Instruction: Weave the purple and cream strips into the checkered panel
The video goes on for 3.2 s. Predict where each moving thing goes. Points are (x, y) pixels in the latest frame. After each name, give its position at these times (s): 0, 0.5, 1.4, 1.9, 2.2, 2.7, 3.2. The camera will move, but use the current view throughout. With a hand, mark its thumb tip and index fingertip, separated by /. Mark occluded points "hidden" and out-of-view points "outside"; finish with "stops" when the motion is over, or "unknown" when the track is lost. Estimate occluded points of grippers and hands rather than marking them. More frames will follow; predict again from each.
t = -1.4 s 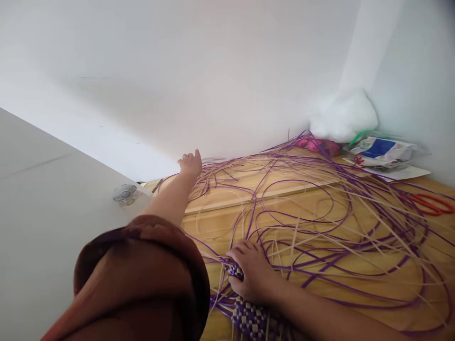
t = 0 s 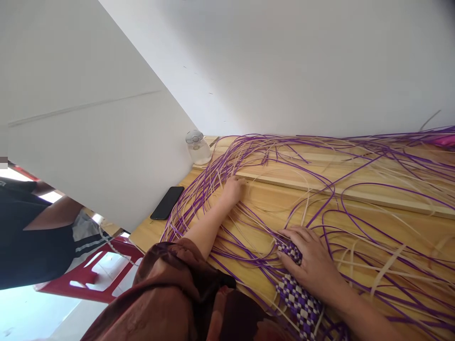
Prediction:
purple and cream checkered woven panel: (298, 293) (297, 294) (298, 294) (298, 295) (299, 292) (302, 301) (307, 317)
bunch of long purple and cream strips: (217, 180) (216, 181) (217, 181) (212, 184) (208, 188) (189, 211) (203, 191)
left hand: (239, 183)/(246, 181) (241, 187)/(247, 183) (242, 186)/(242, 183) (259, 186)/(260, 186) (240, 228)/(244, 234) outside (323, 306)/(340, 312)

